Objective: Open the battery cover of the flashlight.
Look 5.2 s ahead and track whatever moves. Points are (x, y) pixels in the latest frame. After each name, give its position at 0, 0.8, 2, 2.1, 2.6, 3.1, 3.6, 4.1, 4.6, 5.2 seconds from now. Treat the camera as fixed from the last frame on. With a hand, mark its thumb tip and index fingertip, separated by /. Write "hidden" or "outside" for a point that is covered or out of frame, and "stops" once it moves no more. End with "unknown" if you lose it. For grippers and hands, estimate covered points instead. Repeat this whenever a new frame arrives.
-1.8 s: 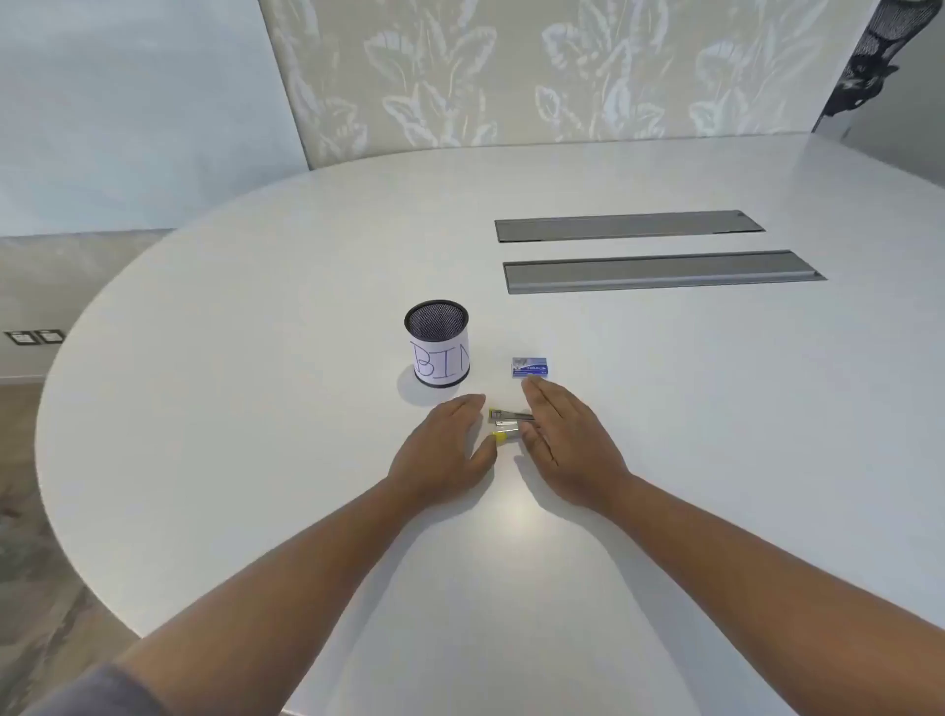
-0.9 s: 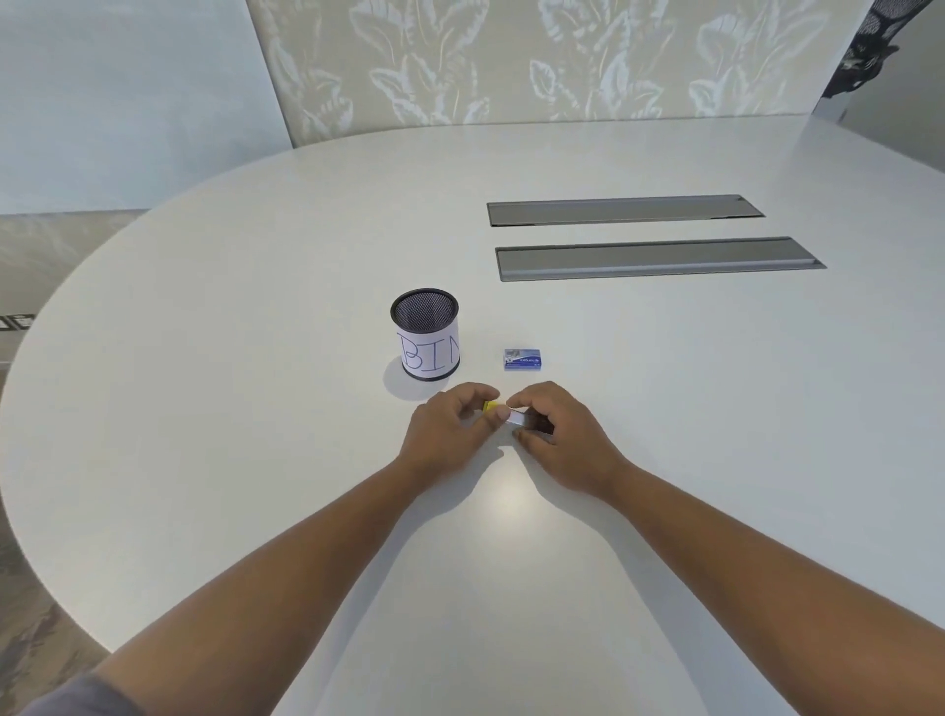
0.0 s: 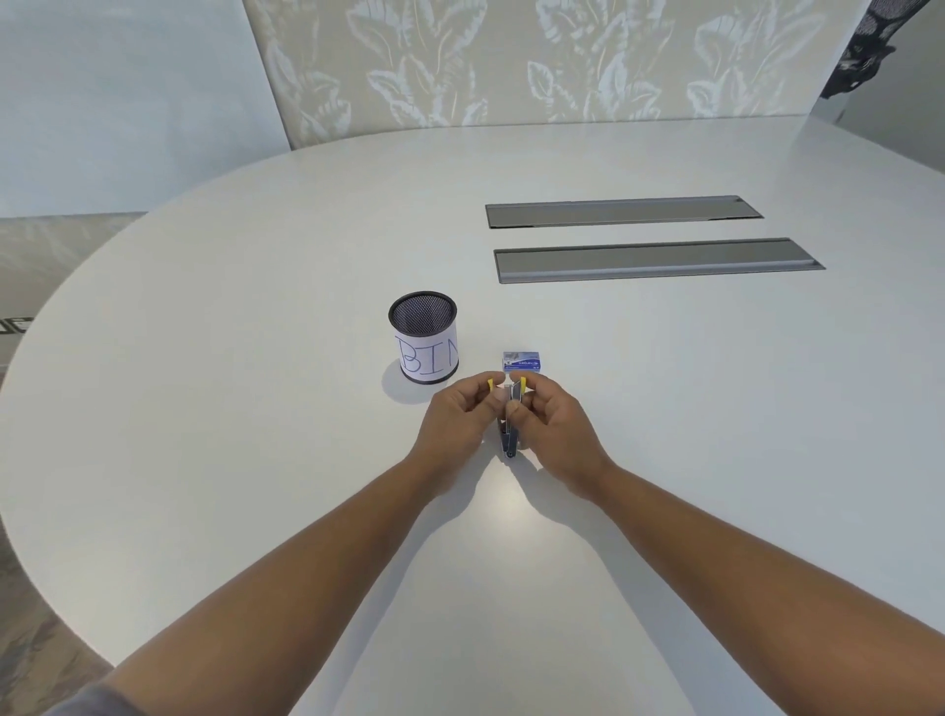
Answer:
left hand: (503, 393)/(508, 382) (473, 391)/(496, 389) (490, 423)/(495, 434) (489, 422)/(495, 435) (490, 421)/(493, 434) (484, 410)/(492, 428) stops
right hand: (511, 402)/(503, 378) (485, 418)/(487, 389) (489, 426)/(513, 429) (488, 426)/(512, 429) (488, 425)/(513, 430) (482, 421)/(513, 424) (485, 422)/(519, 432) stops

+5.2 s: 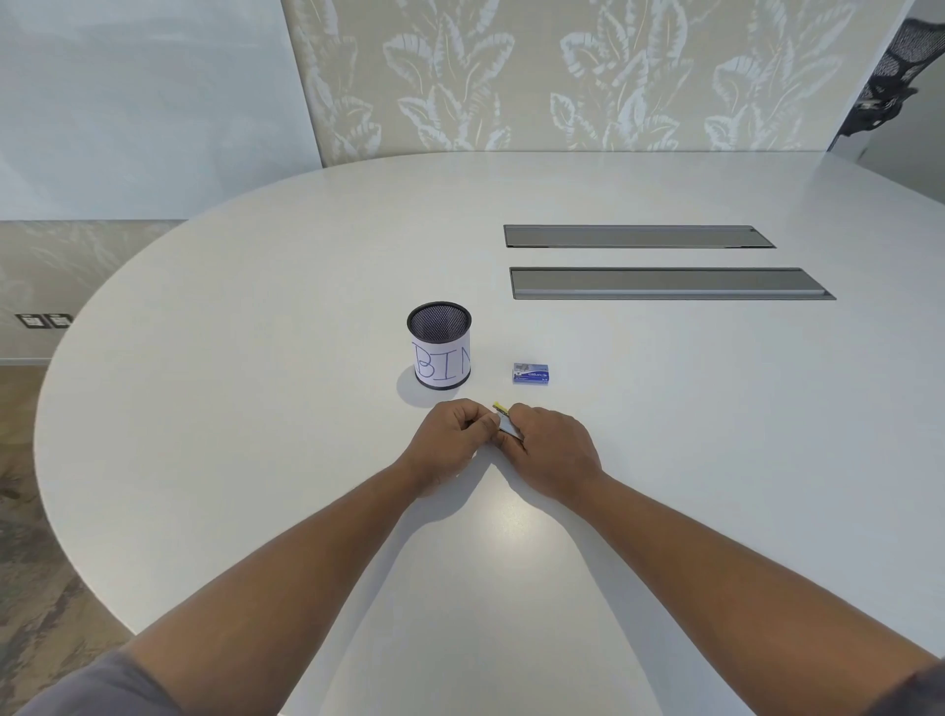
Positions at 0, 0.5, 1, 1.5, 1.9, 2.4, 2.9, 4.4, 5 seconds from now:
small metal stapler with yellow tips: (508, 424) (507, 424) (507, 422) (511, 423) (522, 404) (521, 421) (522, 426) (510, 415) (507, 400)
left hand: (495, 416)/(500, 437) (495, 416)/(501, 436) (496, 414)/(501, 435) (495, 414)/(502, 433) (493, 390)/(503, 424) (538, 442)/(515, 423) (532, 443)/(514, 423) (497, 424)/(502, 409) (499, 414)/(486, 393)
right hand: (495, 428)/(524, 437) (494, 428)/(525, 438) (494, 427)/(525, 435) (494, 425)/(519, 427) (499, 399)/(519, 415) (532, 374)/(496, 411) (528, 380)/(496, 413) (499, 413)/(500, 388) (512, 409)/(502, 398)

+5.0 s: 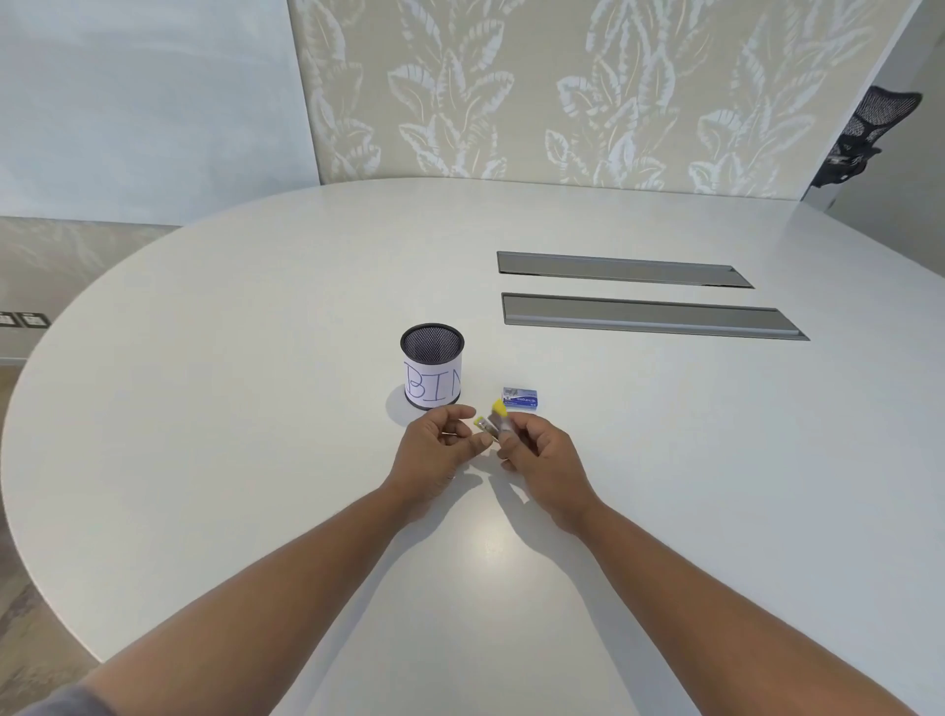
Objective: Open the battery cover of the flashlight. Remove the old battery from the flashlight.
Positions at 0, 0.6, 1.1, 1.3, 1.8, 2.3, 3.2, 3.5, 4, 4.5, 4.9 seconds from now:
small metal stapler with yellow tips: (496, 424) (504, 437) (499, 441) (498, 442) (509, 430) (509, 427) (508, 429) (508, 433) (497, 450) (501, 458) (506, 481)
left hand: (488, 438)/(476, 416) (503, 422)/(498, 413) (505, 415)/(509, 423) (501, 412)/(509, 423) (507, 419)/(513, 427) (509, 416)/(510, 425) (486, 419)/(497, 426) (486, 402)/(496, 413) (450, 405)/(463, 402) (461, 417)/(470, 412) (482, 423)/(495, 426)
right hand: (502, 433)/(492, 422) (504, 433)/(505, 393) (497, 438)/(504, 399) (503, 434)/(500, 411) (503, 435)/(504, 422) (501, 435)/(499, 417) (503, 443)/(503, 426) (506, 438)/(512, 424) (529, 467)/(528, 443) (517, 487)/(502, 437) (504, 493)/(497, 441)

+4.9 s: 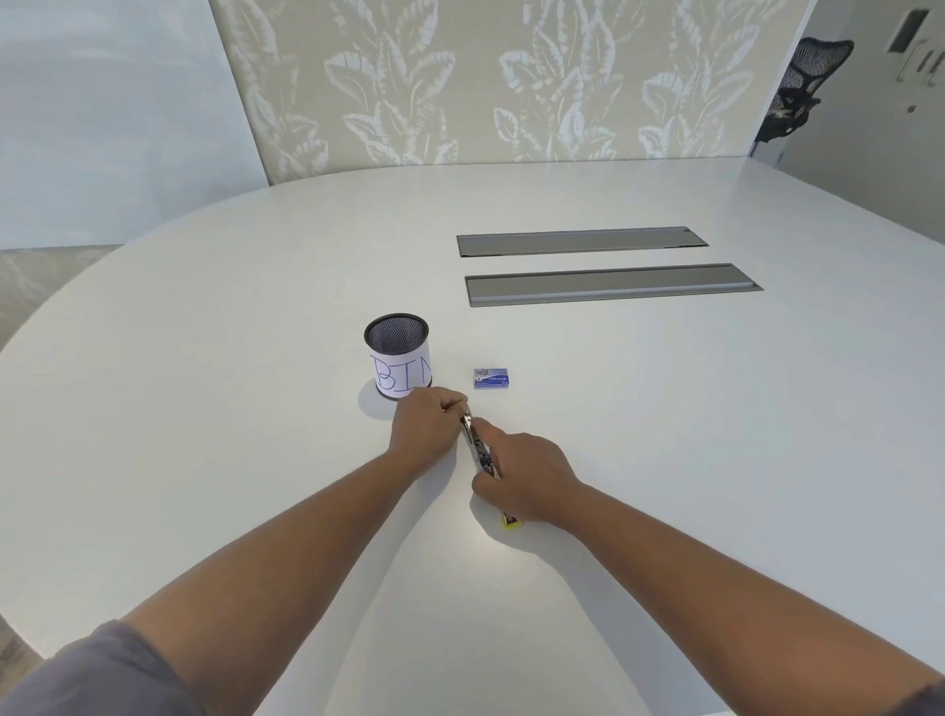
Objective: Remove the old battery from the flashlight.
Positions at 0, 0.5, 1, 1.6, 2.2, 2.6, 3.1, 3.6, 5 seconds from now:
left hand: (456, 407)/(468, 407) (462, 422)/(479, 425) (459, 417)/(473, 415) stops
right hand: (483, 471)/(471, 422) (467, 453)/(475, 402) (472, 448)/(473, 415) (478, 451)/(480, 432) (471, 457)/(481, 433) (494, 421)/(488, 435) (508, 422)/(482, 411) (495, 423)/(490, 432) (484, 421)/(477, 418)

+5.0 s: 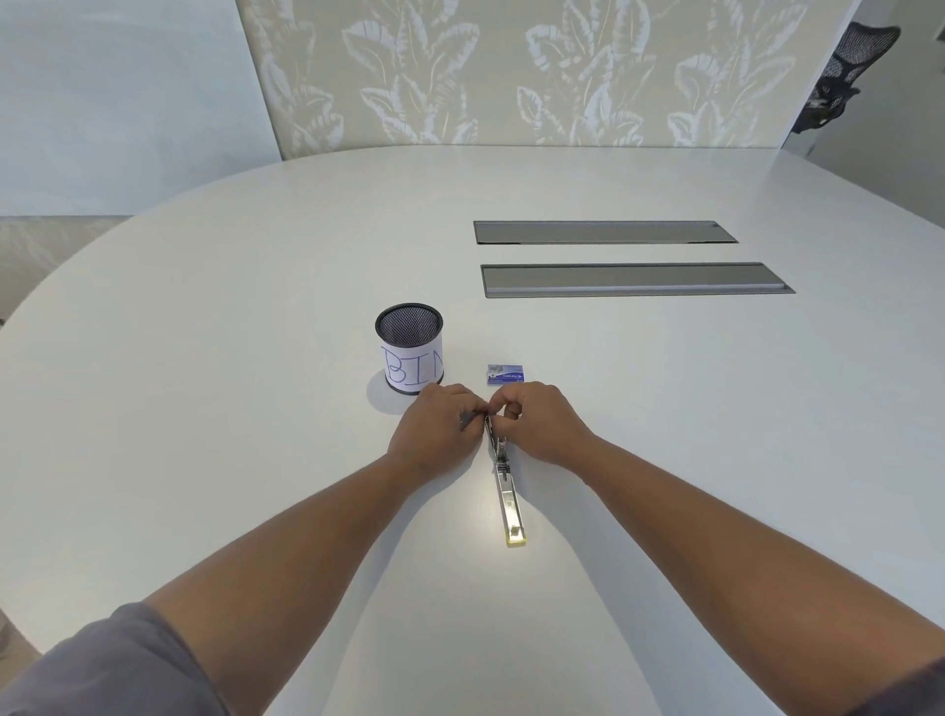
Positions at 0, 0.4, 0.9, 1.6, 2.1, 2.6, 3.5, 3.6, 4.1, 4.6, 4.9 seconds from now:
right hand: (497, 421)/(490, 418) (501, 416)/(495, 426) (513, 428)/(498, 432) (502, 433)/(495, 434) (511, 429)/(501, 432) (506, 434)/(499, 435) (510, 426)/(508, 424) (509, 421)/(510, 417) (502, 408)/(496, 404) (495, 412)/(494, 409) (492, 412)/(492, 401)

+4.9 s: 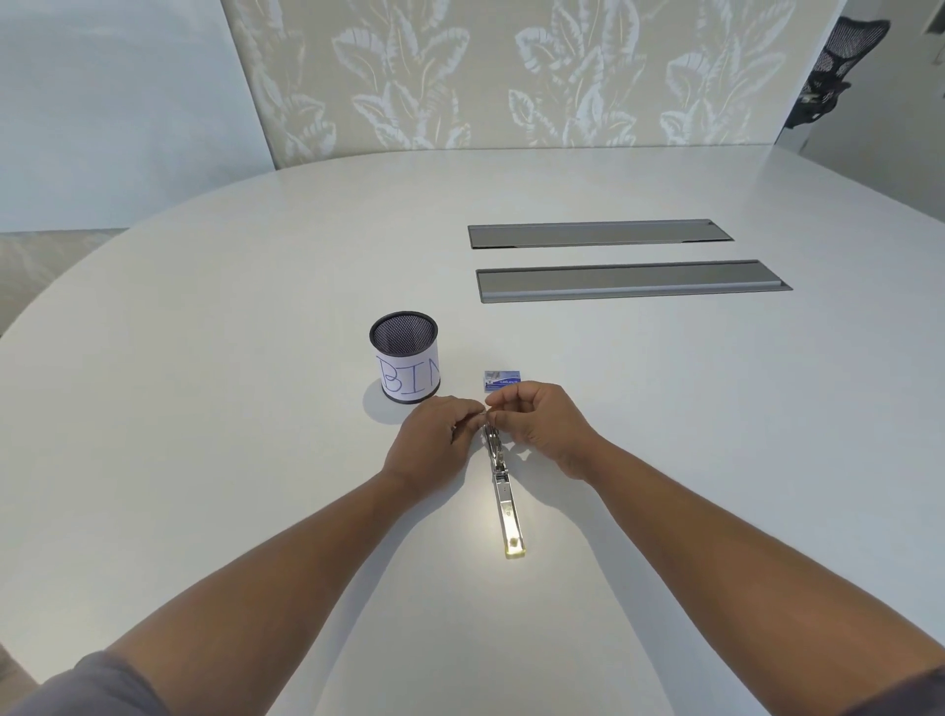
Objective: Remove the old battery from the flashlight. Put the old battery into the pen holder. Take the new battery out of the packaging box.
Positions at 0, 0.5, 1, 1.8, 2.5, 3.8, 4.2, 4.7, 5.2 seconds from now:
left hand: (480, 417)/(484, 421) (471, 397)/(473, 409) (389, 334)/(407, 340) (467, 389)/(477, 391) (474, 410)/(487, 395) (503, 385)/(503, 373) stops
right hand: (490, 419)/(490, 409) (485, 427)/(482, 422) (486, 427)/(484, 426) (491, 424)/(490, 425) (519, 413)/(513, 406) (520, 390)/(516, 377) (531, 382)/(520, 373) stops

